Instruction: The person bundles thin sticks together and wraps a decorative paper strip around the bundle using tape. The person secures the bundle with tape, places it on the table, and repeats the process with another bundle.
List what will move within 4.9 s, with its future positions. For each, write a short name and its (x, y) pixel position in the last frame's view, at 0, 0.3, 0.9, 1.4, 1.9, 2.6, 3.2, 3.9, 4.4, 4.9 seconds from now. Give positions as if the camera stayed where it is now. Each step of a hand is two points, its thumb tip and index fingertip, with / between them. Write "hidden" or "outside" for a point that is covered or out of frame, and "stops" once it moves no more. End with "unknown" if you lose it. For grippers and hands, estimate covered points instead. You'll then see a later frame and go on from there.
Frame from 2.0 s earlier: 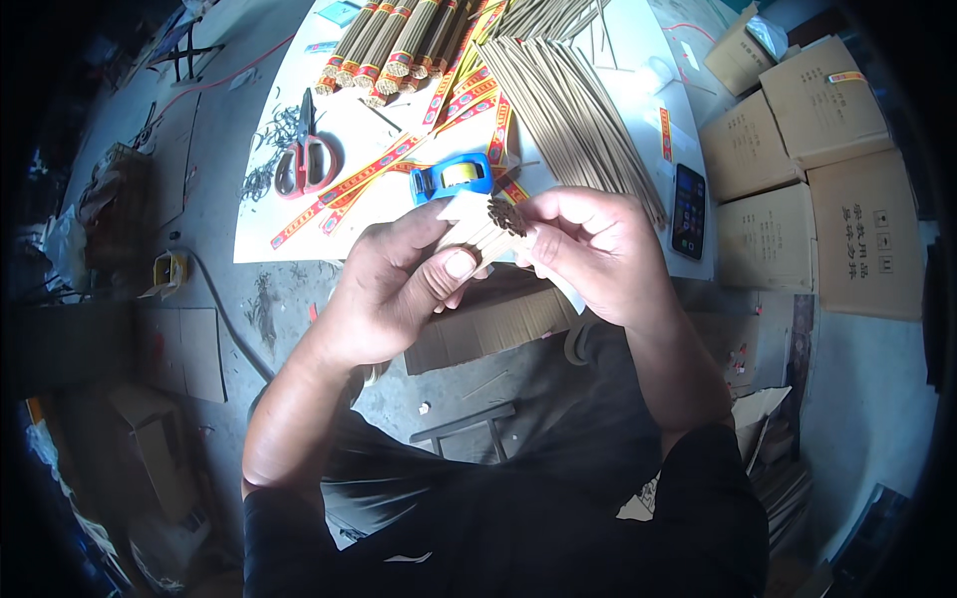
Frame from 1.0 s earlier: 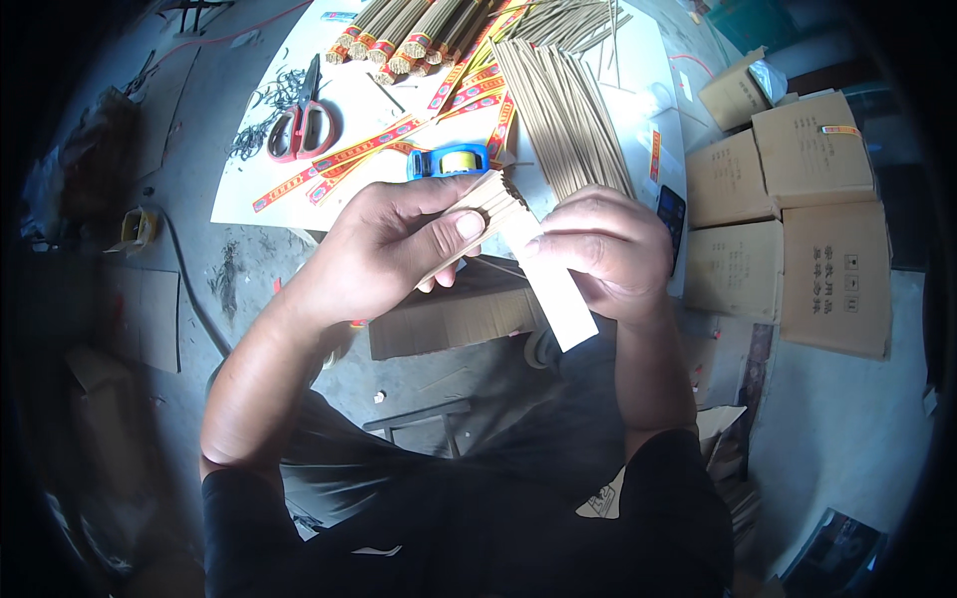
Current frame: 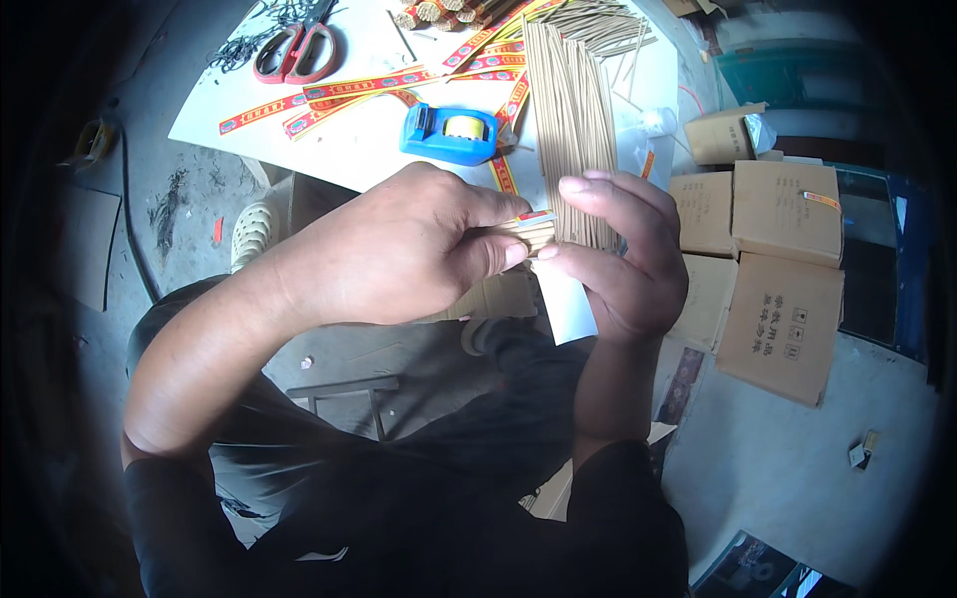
banded bundle of thin sticks: (374, 266) (352, 278) (345, 276) (346, 274) (342, 274) (342, 277) (339, 276) (353, 266) (354, 264) (352, 276)
red and yellow paper strip with white back: (559, 281) (552, 283) (555, 260) (550, 271) (546, 274) (542, 268) (543, 263) (537, 265) (539, 266) (549, 274)
left hand: (514, 249)/(518, 233) (508, 260)/(510, 246) (495, 258)/(535, 221) (509, 249)/(517, 241) (506, 253)/(517, 236) (502, 246)/(512, 235) (499, 246)/(509, 240) (501, 226)/(505, 223) (508, 223)/(513, 225) (511, 253)/(519, 253)
right hand: (553, 245)/(557, 240) (537, 256)/(554, 252) (534, 244)/(562, 234) (535, 241)/(549, 246) (535, 248)/(545, 250) (537, 245)/(540, 249) (534, 232)/(543, 235) (542, 267)/(552, 272) (545, 270)/(555, 278) (549, 257)/(559, 258)

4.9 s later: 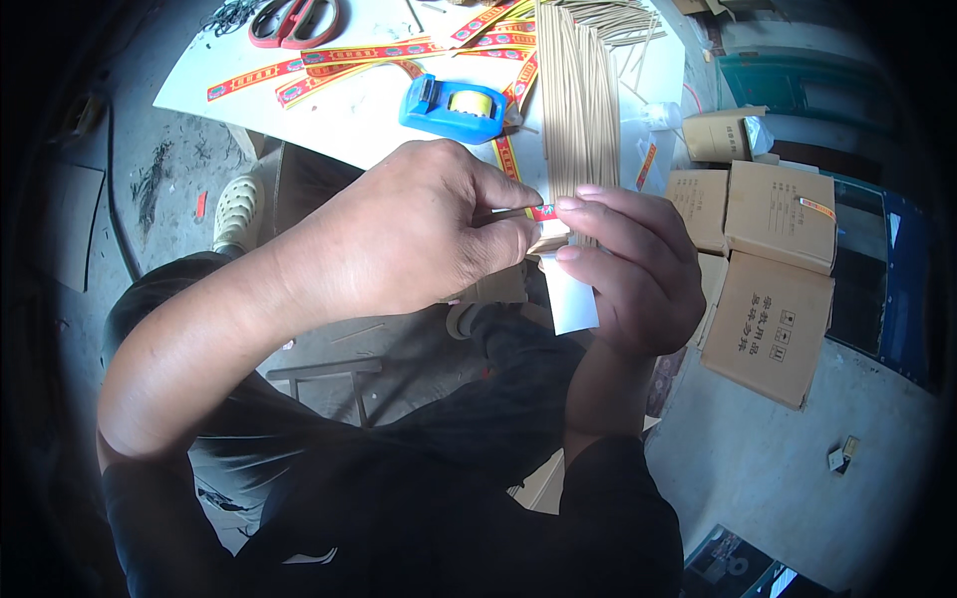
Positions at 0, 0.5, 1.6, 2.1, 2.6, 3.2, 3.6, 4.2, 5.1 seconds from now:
banded bundle of thin sticks: (344, 257) (331, 268) (321, 268) (319, 264) (320, 265) (318, 249) (315, 248) (327, 241) (324, 247)
red and yellow paper strip with white back: (561, 265) (547, 256) (532, 229) (535, 217) (536, 213) (544, 226) (562, 236) (573, 268) (561, 272)
left hand: (521, 239)/(527, 240) (514, 237)/(515, 239) (493, 232)/(502, 225) (491, 236)/(496, 232) (492, 244)/(487, 246) (505, 253)/(505, 224) (512, 258)/(531, 212) (507, 259)/(551, 224) (483, 263)/(546, 212)
right hand: (563, 246)/(574, 249) (550, 219)/(548, 230) (529, 226)/(559, 211) (529, 226)/(578, 196) (528, 226)/(550, 187) (538, 234)/(554, 225) (538, 249)/(643, 186) (563, 269)/(599, 255) (542, 238)/(566, 240)

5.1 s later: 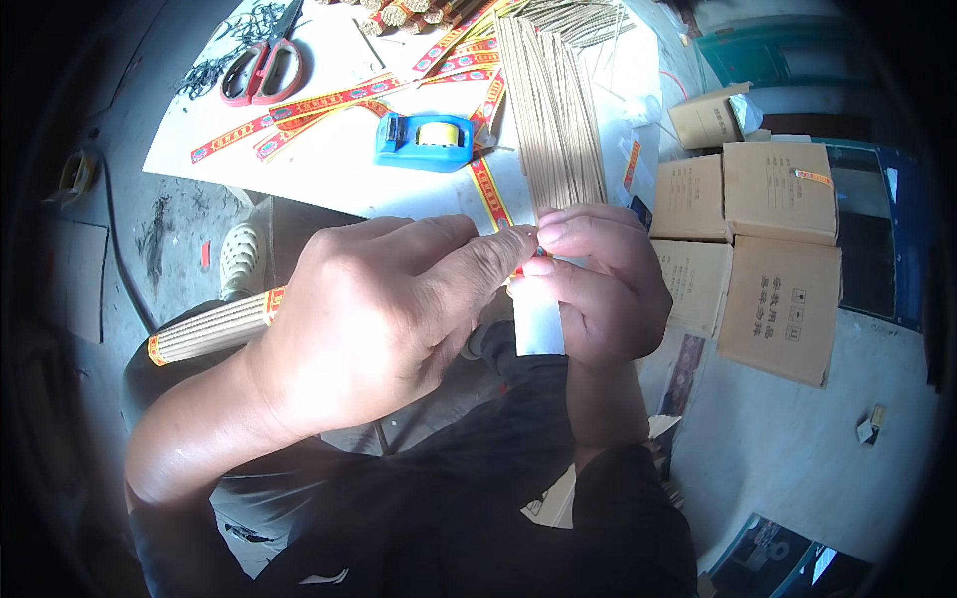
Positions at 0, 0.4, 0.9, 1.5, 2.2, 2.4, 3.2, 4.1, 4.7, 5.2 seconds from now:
banded bundle of thin sticks: (307, 299) (330, 312) (335, 308) (329, 308) (325, 304) (324, 303) (321, 303) (314, 303) (304, 313) (305, 313)
left hand: (458, 294)/(509, 239) (474, 306)/(534, 234) (476, 302)/(531, 234) (471, 280)/(502, 243) (477, 298)/(520, 232) (476, 298)/(515, 231) (485, 311)/(528, 247) (463, 303)/(508, 222) (466, 321)/(495, 252) (472, 325)/(511, 247)
right hand: (513, 263)/(532, 264) (512, 282)/(531, 277) (526, 290)/(538, 293) (518, 304)/(525, 295) (533, 269)/(544, 278) (537, 273)/(542, 277) (542, 276)/(546, 280) (536, 285)/(564, 293) (529, 273)/(555, 270) (538, 275)/(584, 278)

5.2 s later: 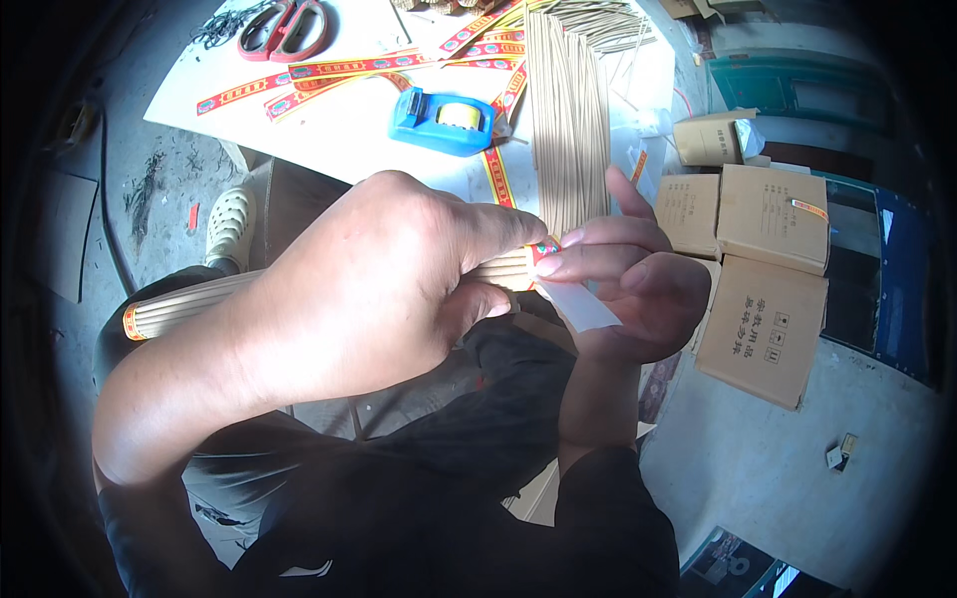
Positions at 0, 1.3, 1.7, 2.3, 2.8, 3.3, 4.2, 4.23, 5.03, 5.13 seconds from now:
red and yellow paper strip with white back: (553, 280) (534, 252) (519, 261) (519, 277) (526, 277) (531, 284) (532, 273) (532, 274) (517, 265) (517, 266)
left hand: (483, 312)/(532, 237) (471, 290)/(504, 231) (460, 289)/(493, 239) (462, 294)/(489, 248) (456, 282)/(493, 227) (464, 289)/(500, 224) (456, 285)/(488, 235) (457, 285)/(487, 235) (456, 278)/(468, 246) (456, 278)/(464, 249)
right hand: (553, 269)/(604, 277) (533, 266)/(590, 218) (525, 271)/(543, 200) (514, 278)/(563, 151) (535, 259)/(539, 255) (528, 286)/(551, 294) (519, 259)/(583, 284) (517, 259)/(582, 282) (502, 263)/(553, 239) (502, 263)/(557, 234)

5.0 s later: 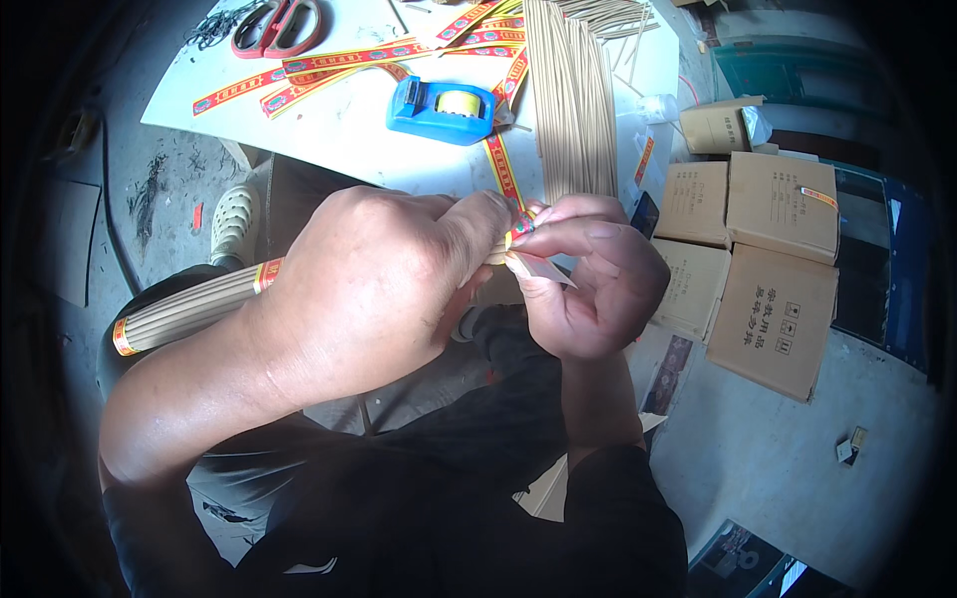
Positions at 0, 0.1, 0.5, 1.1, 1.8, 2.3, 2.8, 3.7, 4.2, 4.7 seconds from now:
banded bundle of thin sticks: (289, 275) (288, 275) (284, 271) (294, 279) (293, 276) (309, 277) (362, 273) (360, 252) (348, 236) (475, 261)
red and yellow paper strip with white back: (522, 254) (522, 255) (511, 263) (528, 249) (542, 251) (539, 255) (537, 265) (531, 260) (516, 259) (490, 261)
left hand: (458, 269)/(470, 235) (459, 269)/(465, 239) (449, 270)/(459, 245) (446, 284)/(476, 240) (464, 276)/(510, 215) (461, 284)/(524, 205) (489, 297)/(557, 201) (488, 277)/(547, 248) (455, 279)/(532, 268) (477, 334)/(521, 183)
right hand: (507, 252)/(558, 227) (506, 253)/(562, 221) (506, 253)/(575, 202) (515, 250)/(549, 190) (533, 264)/(555, 234) (532, 257)/(546, 186) (533, 248)/(535, 176) (526, 242)/(534, 186) (524, 233)/(519, 194) (617, 183)/(583, 156)

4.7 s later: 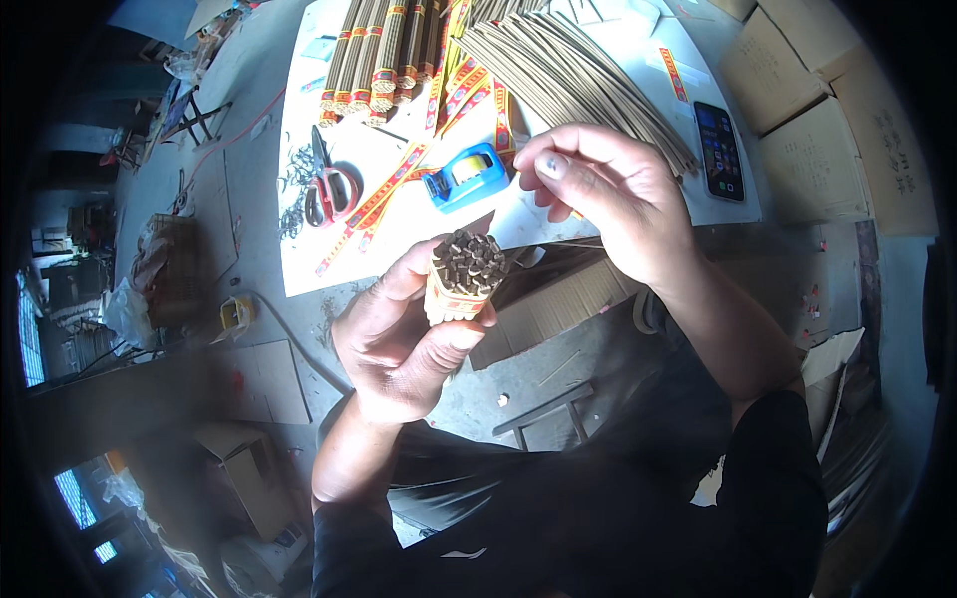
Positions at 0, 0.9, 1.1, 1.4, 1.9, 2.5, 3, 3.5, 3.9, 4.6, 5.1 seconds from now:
banded bundle of thin sticks: (449, 306) (475, 324) (479, 318) (486, 310) (462, 279) (456, 273) (446, 275) (433, 276) (433, 311) (406, 296) (441, 304)
red and yellow paper strip with white back: (461, 300) (451, 250) (459, 240) (468, 229) (468, 196) (468, 188) (472, 193) (464, 196) (408, 176) (346, 177) (408, 179)
blue tape dispenser: (465, 178) (465, 178) (465, 178) (465, 178) (465, 178) (465, 178) (465, 178) (465, 178) (465, 178) (472, 177) (490, 186)
left hand: (480, 348)/(455, 239) (442, 289)/(460, 202) (452, 283)/(474, 209) (461, 269)/(483, 195) (458, 227)/(438, 155) (455, 212)/(441, 157) (499, 228)/(438, 151) (469, 210)/(469, 192) (387, 185)/(438, 186) (340, 190)/(374, 185) (400, 185)/(434, 187)
right hand: (542, 168)/(513, 168) (499, 220)/(526, 235) (502, 223)/(524, 233) (512, 204)/(529, 211) (510, 187)/(535, 192) (527, 201)/(520, 196) (557, 238)/(494, 232) (564, 191)/(507, 179) (607, 123)/(604, 123) (498, 179)/(478, 134) (509, 128)/(483, 108)

